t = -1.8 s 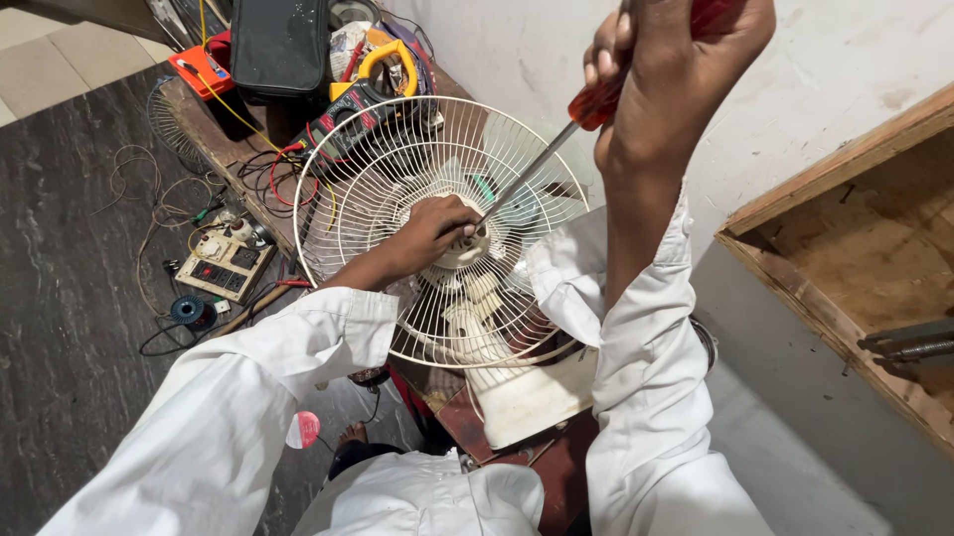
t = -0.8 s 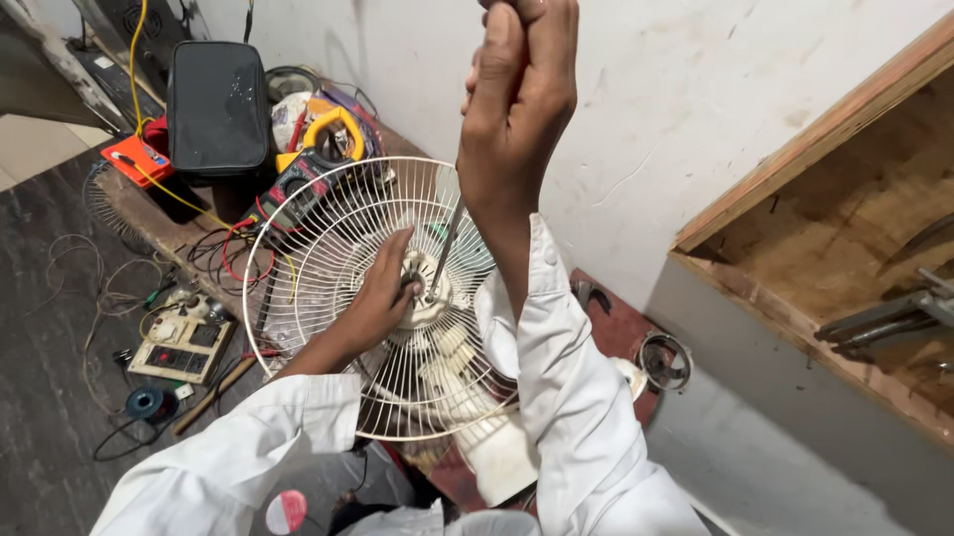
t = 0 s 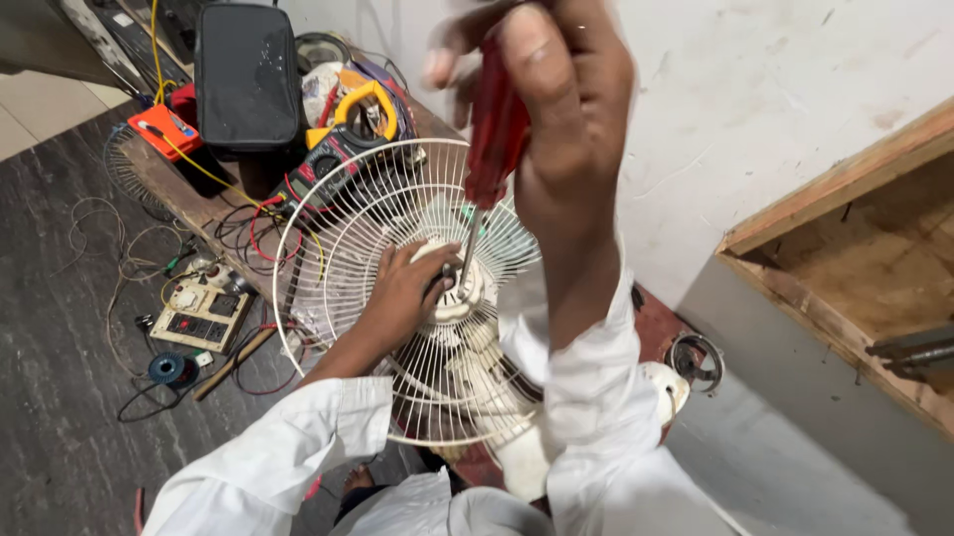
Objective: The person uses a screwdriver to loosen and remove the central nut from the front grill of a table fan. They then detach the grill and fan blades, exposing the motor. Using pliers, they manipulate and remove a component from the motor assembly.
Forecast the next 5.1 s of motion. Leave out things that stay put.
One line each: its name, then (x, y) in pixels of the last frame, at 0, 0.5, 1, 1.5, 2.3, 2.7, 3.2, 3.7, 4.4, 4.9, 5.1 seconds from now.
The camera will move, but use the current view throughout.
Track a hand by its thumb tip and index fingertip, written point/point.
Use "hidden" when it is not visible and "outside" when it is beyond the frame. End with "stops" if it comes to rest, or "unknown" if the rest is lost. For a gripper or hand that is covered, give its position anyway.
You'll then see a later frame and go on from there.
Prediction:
red-handled screwdriver: (481, 197) (520, 188) (549, 210) (535, 185) (510, 187) (493, 186) (476, 196) (477, 197) (469, 203) (492, 208) (484, 199)
white wire fan grill: (437, 283) (435, 276) (434, 281) (432, 282) (437, 278) (433, 284) (439, 289) (444, 288) (442, 285) (452, 304) (447, 286)
table fan body with motor: (480, 357) (481, 347) (480, 348) (478, 346) (484, 346) (479, 354) (482, 360) (485, 362) (485, 364) (496, 370) (488, 353)
left hand: (449, 283)/(455, 263) (447, 283)/(457, 251) (446, 284)/(455, 258) (458, 283)/(477, 267) (458, 276)/(471, 273) (463, 283)/(456, 275) (455, 276)/(449, 264) (453, 270)/(459, 266) (449, 270)/(457, 268) (467, 284)/(469, 277) (459, 273)/(460, 262)
right hand: (542, 79)/(501, 111) (585, 69)/(555, 108) (680, 102)/(569, 141) (631, 126)/(534, 109) (553, 155)/(492, 160) (492, 205)/(492, 194) (481, 216)/(491, 210) (506, 208)/(479, 181) (487, 209)/(454, 183) (488, 205)/(465, 204) (508, 212)/(468, 207)

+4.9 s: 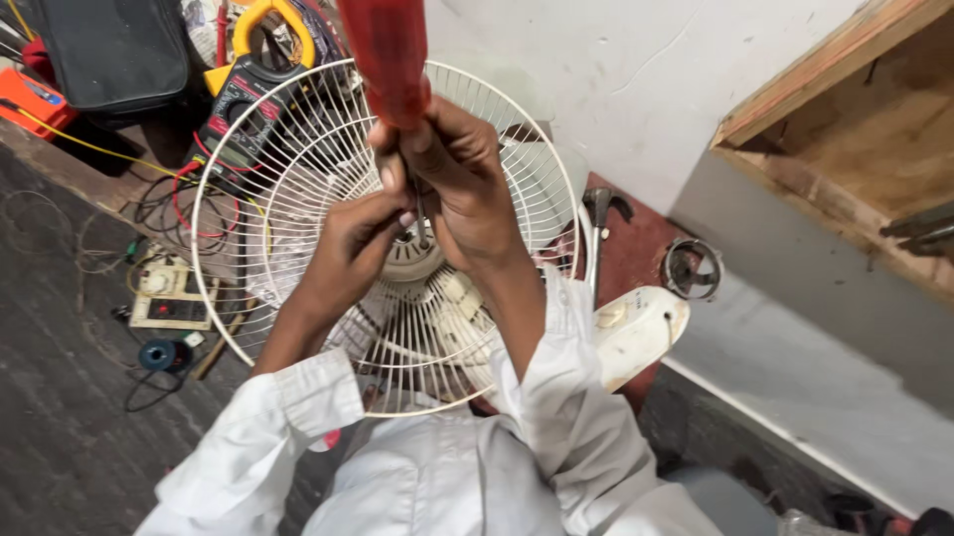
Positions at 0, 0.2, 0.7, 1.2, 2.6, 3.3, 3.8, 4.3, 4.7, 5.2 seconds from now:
red-handled screwdriver: (401, 116) (388, 104) (386, 101) (388, 92) (416, 84) (412, 82) (454, 26) outside outside outside
white wire fan grill: (400, 238) (387, 219) (384, 222) (385, 225) (390, 224) (386, 224) (380, 224) (389, 222) (385, 225) (395, 214)
table fan body with motor: (462, 305) (448, 288) (442, 292) (446, 289) (450, 288) (450, 293) (448, 291) (453, 289) (440, 295) (456, 287)
left hand: (412, 211)/(412, 202) (398, 201)/(395, 187) (402, 213)/(400, 191) (406, 210)/(408, 200) (414, 204)/(428, 178) (428, 197)/(420, 176) (411, 197)/(412, 181) (387, 186)/(392, 166) (381, 177)/(388, 159) (389, 169)/(388, 151)
right hand: (390, 114)/(364, 116) (423, 118)/(372, 119) (408, 106)/(366, 85) (403, 95)/(363, 100) (392, 64)/(368, 70) (446, 97)/(396, 98) (445, 67)/(415, 85) outside/(397, 28) (453, 6)/(409, 58) (417, 17)/outside

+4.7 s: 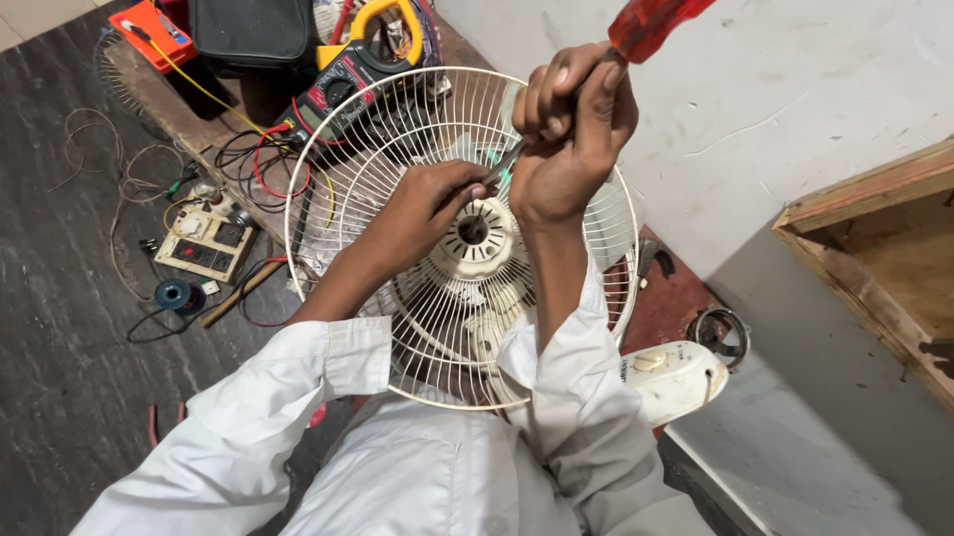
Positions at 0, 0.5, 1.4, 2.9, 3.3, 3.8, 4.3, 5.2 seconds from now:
red-handled screwdriver: (623, 48) (585, 40) (533, 41) (629, 56) (647, 34) (575, 48) (491, 64) (514, 9)
table fan body with motor: (489, 313) (503, 311) (515, 312) stops
left hand: (484, 190)/(494, 176) (491, 185)/(493, 170) (499, 162)/(512, 165) (450, 207)/(462, 189) (442, 209)/(458, 195) (443, 214)/(451, 189) (450, 212)/(465, 185) (454, 225)/(461, 214)
right hand: (631, 67)/(569, 98) (594, 68)/(543, 34) outside outside (837, 22)/(730, 22) outside outside outside

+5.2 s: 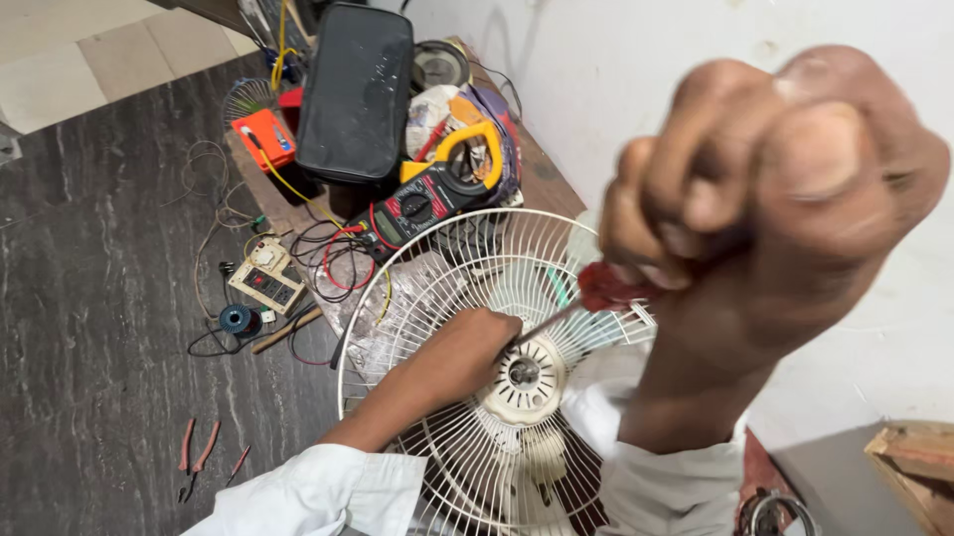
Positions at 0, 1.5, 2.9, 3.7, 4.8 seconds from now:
red-handled screwdriver: (599, 289) (585, 286) (646, 195) (576, 301) (643, 279)
left hand: (491, 356)/(500, 346) (531, 320)/(539, 318) (518, 305)/(531, 295) (545, 319)/(524, 308) (562, 321)/(555, 310)
right hand: (921, 200)/(723, 161) (853, 191)/(607, 139) (600, 225)/(614, 200) (652, 180)/(635, 205) (726, 257)/(692, 198)

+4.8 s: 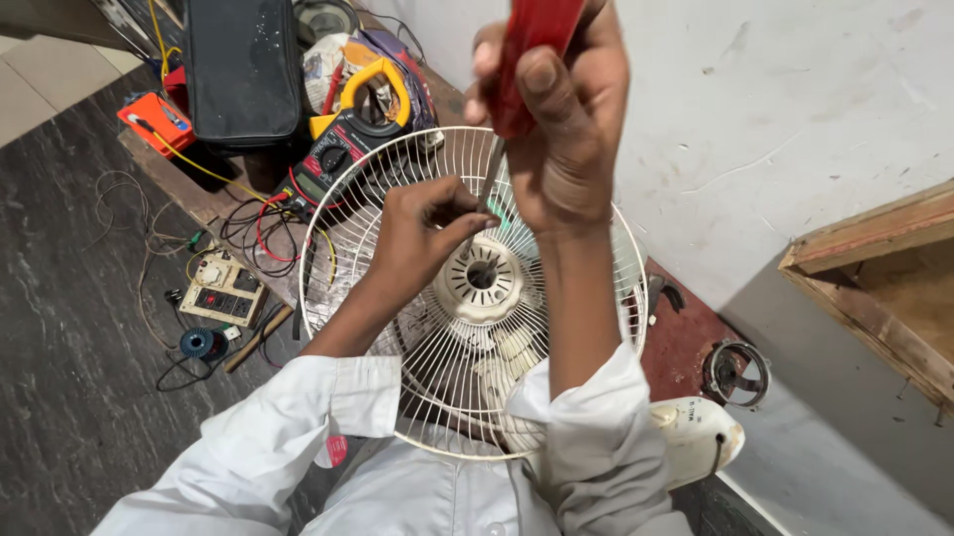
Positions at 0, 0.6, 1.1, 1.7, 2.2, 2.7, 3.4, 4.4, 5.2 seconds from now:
red-handled screwdriver: (507, 127) (489, 114) (429, 127) (463, 100) (462, 95) (468, 55) (490, 99) (698, 215) (553, 248)
white wire fan grill: (480, 278) (476, 276) (476, 269) (472, 266) (475, 268) (480, 244) (454, 223) (350, 263) (201, 284)
left hand: (488, 222)/(479, 215) (476, 223)/(490, 203) (469, 223)/(452, 210) (348, 227)/(307, 226) (322, 224)/(364, 246) (308, 204)/(361, 234) (256, 187)/(313, 211) (108, 317)/(209, 314) (11, 475)/(115, 418)
right hand: (558, 71)/(527, 34) (548, 72)/(504, 74) (466, 133)/(480, 124) (543, 120)/(499, 108) (528, 102)/(498, 101) (551, 81)/(518, 100) outside (792, 157)/(799, 177) (588, 280)/(586, 263)

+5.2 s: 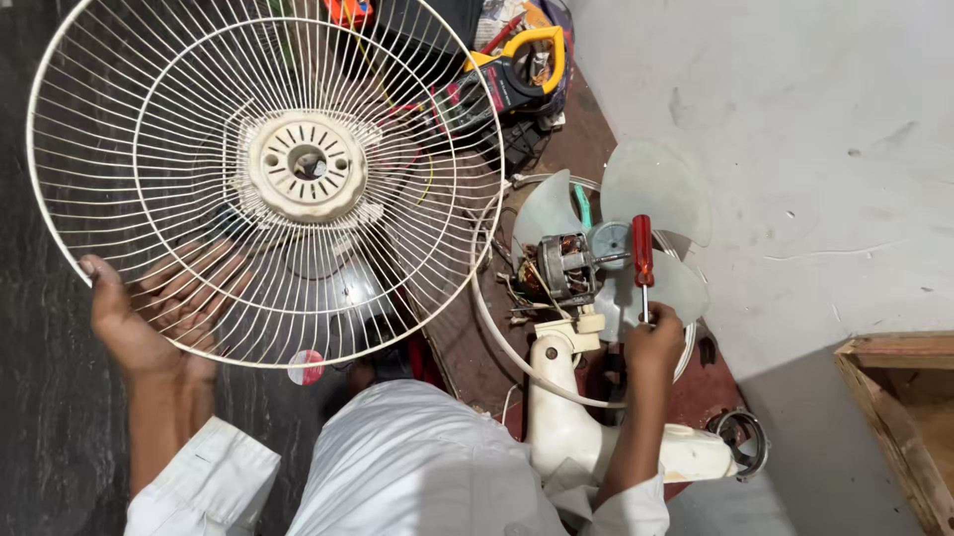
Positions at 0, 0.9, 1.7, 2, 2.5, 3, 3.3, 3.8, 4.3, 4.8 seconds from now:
red-handled screwdriver: (644, 283) (599, 273) (601, 344) stops
white wire fan grill: (304, 165) (498, 55) (497, 81) stops
table fan body with motor: (563, 328) (563, 328) (519, 365) (513, 370) (511, 362) (516, 382) (508, 376) (500, 362) (481, 372) (482, 373)
left hand: (78, 264)/(178, 253) (358, 83)/(400, 94) (452, 230)/(428, 209) (465, 303)/(433, 241) (489, 333)/(481, 260) (493, 316)/(495, 260) (485, 344)/(470, 243) (483, 339)/(474, 258) stops
right hand: (647, 324)/(653, 307) (592, 318)/(619, 301) (577, 309)/(576, 294) (565, 294)/(563, 285) (554, 285)/(553, 276) (546, 288)/(546, 279) (544, 285)/(545, 278) (543, 285)/(542, 281) (524, 331)/(539, 321) (447, 392)/(555, 358)

